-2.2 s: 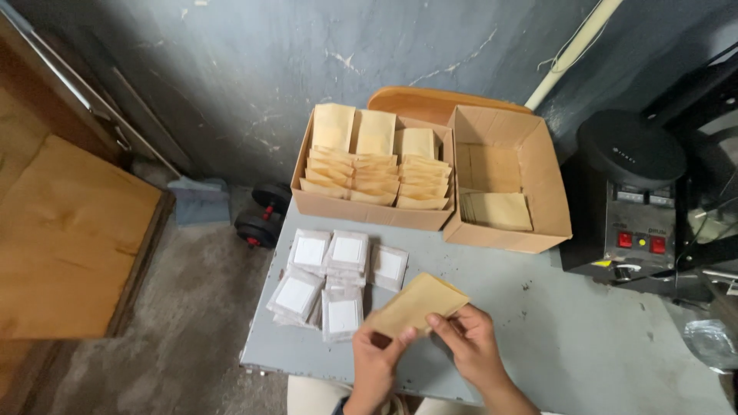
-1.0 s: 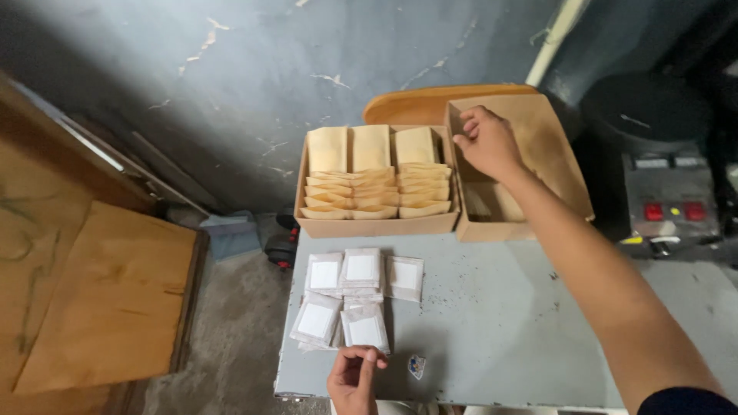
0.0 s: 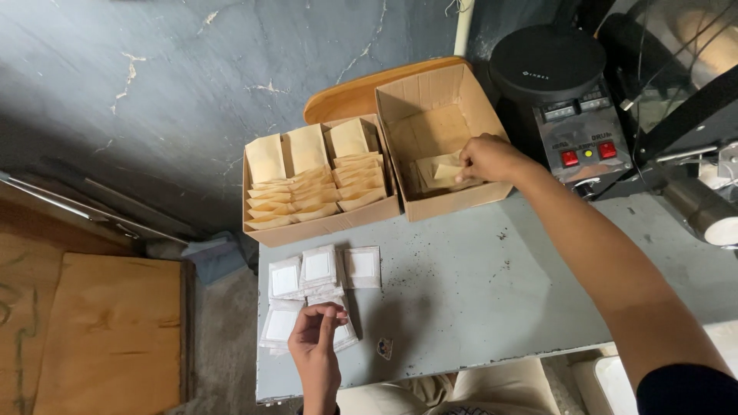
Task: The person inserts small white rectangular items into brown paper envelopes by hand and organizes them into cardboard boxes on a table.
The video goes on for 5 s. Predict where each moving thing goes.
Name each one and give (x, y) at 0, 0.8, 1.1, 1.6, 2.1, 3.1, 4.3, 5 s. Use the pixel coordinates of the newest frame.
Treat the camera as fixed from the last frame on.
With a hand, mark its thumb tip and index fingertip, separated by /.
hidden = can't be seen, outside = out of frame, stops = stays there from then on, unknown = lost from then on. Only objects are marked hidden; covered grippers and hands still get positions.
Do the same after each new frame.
brown paper envelope: (454, 171) (383, 255) (386, 257) (371, 261) (369, 303) (339, 345) (273, 390) (293, 374)
small white sachet: (344, 332) (344, 332) (344, 332) (344, 332) (344, 332) (344, 332) (339, 324) (374, 300)
left hand: (330, 310)/(334, 313) (381, 288)/(384, 290) (380, 292)/(388, 291) (373, 309)/(377, 310) (387, 334)/(386, 326) (338, 328)/(321, 317) (258, 392)/(248, 377) (287, 363)/(275, 347)
right hand: (458, 182)/(471, 178) (417, 262)/(408, 269) (425, 264)/(405, 269) (389, 314)/(388, 280) (398, 323)/(389, 314) (383, 362)/(384, 356) (342, 343)/(350, 298) (381, 297)/(384, 282)

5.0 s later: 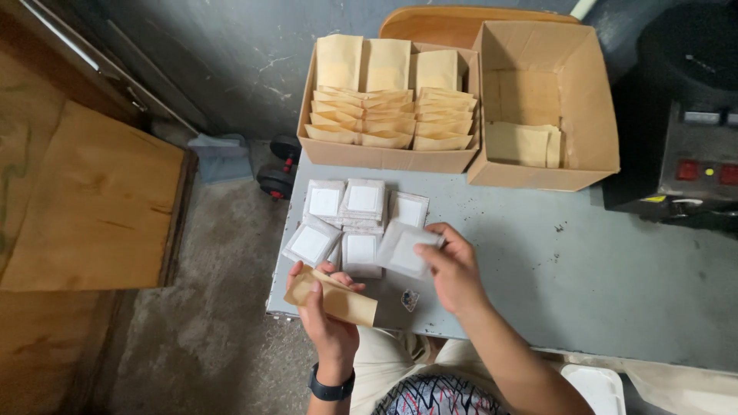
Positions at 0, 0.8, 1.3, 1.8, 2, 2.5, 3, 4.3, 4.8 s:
brown paper envelope: (332, 299) (362, 258) (385, 267) (376, 268) (380, 269) (381, 271) (384, 272) (428, 244) (396, 265)
small white sachet: (408, 250) (439, 295) (442, 302) (437, 304) (439, 303) (444, 302) (446, 300) (491, 271) (445, 295)
left hand: (315, 285)/(301, 265) (335, 253)/(320, 222) (378, 268)/(352, 224) (364, 272)/(337, 230) (369, 272)/(343, 231) (376, 272)/(346, 233) (372, 272)/(365, 229) (402, 263)/(357, 232) (381, 249)/(368, 230)
right hand: (418, 250)/(424, 235) (429, 288)/(433, 256) (429, 277)/(431, 272) (417, 278)/(423, 272) (419, 276)/(426, 269) (421, 272)/(426, 265) (431, 269)/(433, 265) (466, 265)/(461, 257) (447, 293)/(444, 286)

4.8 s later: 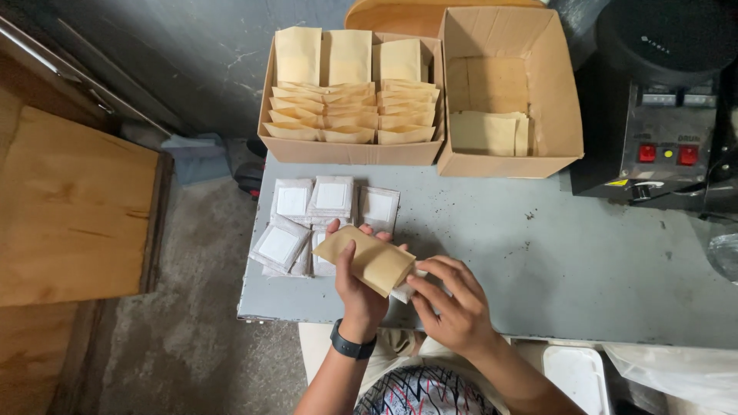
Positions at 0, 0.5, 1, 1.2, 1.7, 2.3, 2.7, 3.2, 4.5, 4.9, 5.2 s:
brown paper envelope: (366, 259) (367, 266) (390, 270) (387, 275) (383, 276) (414, 263) (408, 255) (377, 41) (344, 55) stops
brown paper envelope: (483, 135) (483, 135) (483, 135) (483, 135) (483, 135) (483, 135) (483, 135) hidden (480, 122) (503, 76) (467, 214)
left hand: (351, 243)/(338, 225) (362, 254)/(345, 231) (383, 256)/(365, 225) (373, 251)/(370, 230) (368, 252)/(369, 238) (381, 260)/(392, 248) (401, 264)/(388, 260) (353, 262)/(357, 270) (378, 275)/(380, 283) (382, 264)/(383, 270) (393, 248)/(392, 236)
right hand: (417, 285)/(413, 278) (398, 302)/(409, 297) (414, 296)/(407, 279) (417, 297)/(411, 288) (409, 293)/(411, 293) (419, 271)/(423, 262) (420, 250)/(429, 259) (392, 20)/(401, 31) (489, 121)/(495, 118) (521, 79)/(522, 75) (475, 199)/(472, 211)

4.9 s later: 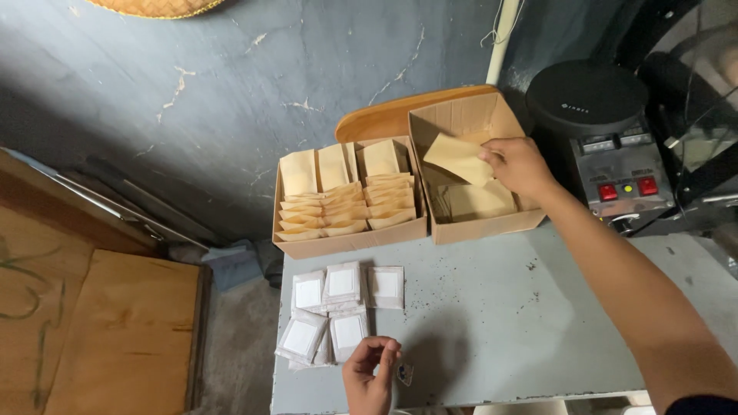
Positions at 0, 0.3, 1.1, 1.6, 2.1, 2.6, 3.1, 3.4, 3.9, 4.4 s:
brown paper envelope: (460, 158) (451, 284) (412, 327) (406, 352) (402, 350) (393, 352) (387, 365) (386, 367) (352, 378) (312, 397)
left hand: (393, 343)/(396, 349) (395, 326)/(393, 314) (404, 351)/(410, 361) (429, 378)/(423, 376) (417, 364)/(420, 374) (416, 357)/(419, 375) (370, 345)/(372, 318) (383, 359)/(372, 322) (353, 365)/(337, 335) (312, 383)/(296, 355)
right hand: (482, 154)/(483, 150) (463, 265)/(465, 276) (421, 370)/(413, 341) (432, 388)/(425, 363) (434, 372)/(430, 354) (434, 365)/(436, 355) (435, 384)/(435, 386) (425, 398)/(429, 379) outside/(405, 408) (343, 296)/(340, 259)

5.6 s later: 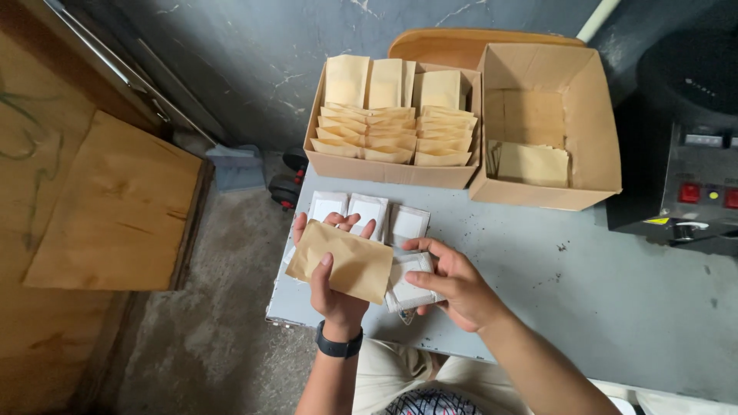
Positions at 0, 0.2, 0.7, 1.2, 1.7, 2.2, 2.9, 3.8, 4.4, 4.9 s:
brown paper envelope: (343, 262) (347, 264) (350, 267) (347, 269) (353, 274) (353, 273) (355, 273) (367, 274) (377, 275) (378, 280)
small white sachet: (409, 281) (415, 280) (416, 283) (412, 287) (418, 285) (420, 282) (423, 281) (424, 284) (430, 283) (429, 293)
left hand: (327, 256)/(300, 214) (334, 261)/(307, 215) (336, 261)/(312, 222) (335, 263)/(311, 225) (348, 272)/(315, 227) (349, 271)/(314, 228) (352, 272)/(317, 227) (374, 274)/(331, 233) (387, 274)/(342, 233) (390, 280)/(343, 238)
right hand: (406, 278)/(403, 251) (410, 277)/(408, 253) (413, 278)/(413, 259) (412, 282)/(414, 262) (411, 282)/(419, 263) (416, 276)/(421, 256) (417, 278)/(421, 257) (415, 271)/(413, 261) (424, 270)/(423, 258) (418, 287)/(409, 268)

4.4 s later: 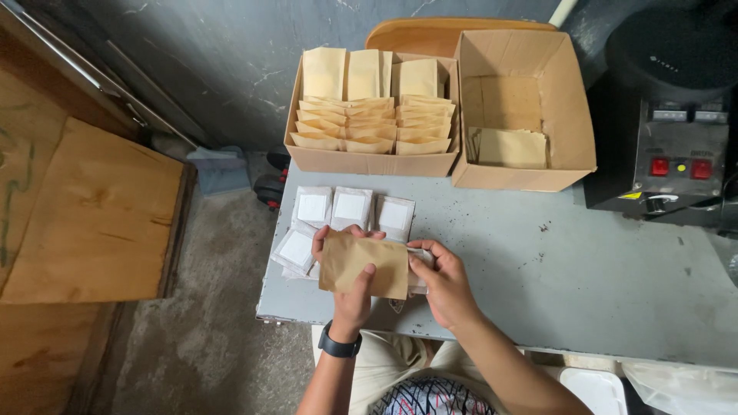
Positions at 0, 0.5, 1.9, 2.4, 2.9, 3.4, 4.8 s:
brown paper envelope: (363, 265) (365, 270) (365, 261) (363, 267) (369, 267) (367, 275) (376, 278)
small white sachet: (417, 271) (416, 281) (393, 300) (389, 305) (389, 315) hidden hidden
left hand: (373, 264)/(327, 226) (376, 269)/(327, 230) (362, 254)/(342, 222) (358, 260)/(339, 228) (365, 271)/(354, 218) (361, 265)/(350, 224) (378, 275)/(368, 237)
right hand: (411, 259)/(409, 247) (406, 275)/(396, 258) (408, 284)/(398, 285) (407, 296)/(398, 290) (406, 306)/(402, 300) (400, 308)/(405, 307) (411, 294)/(401, 283)

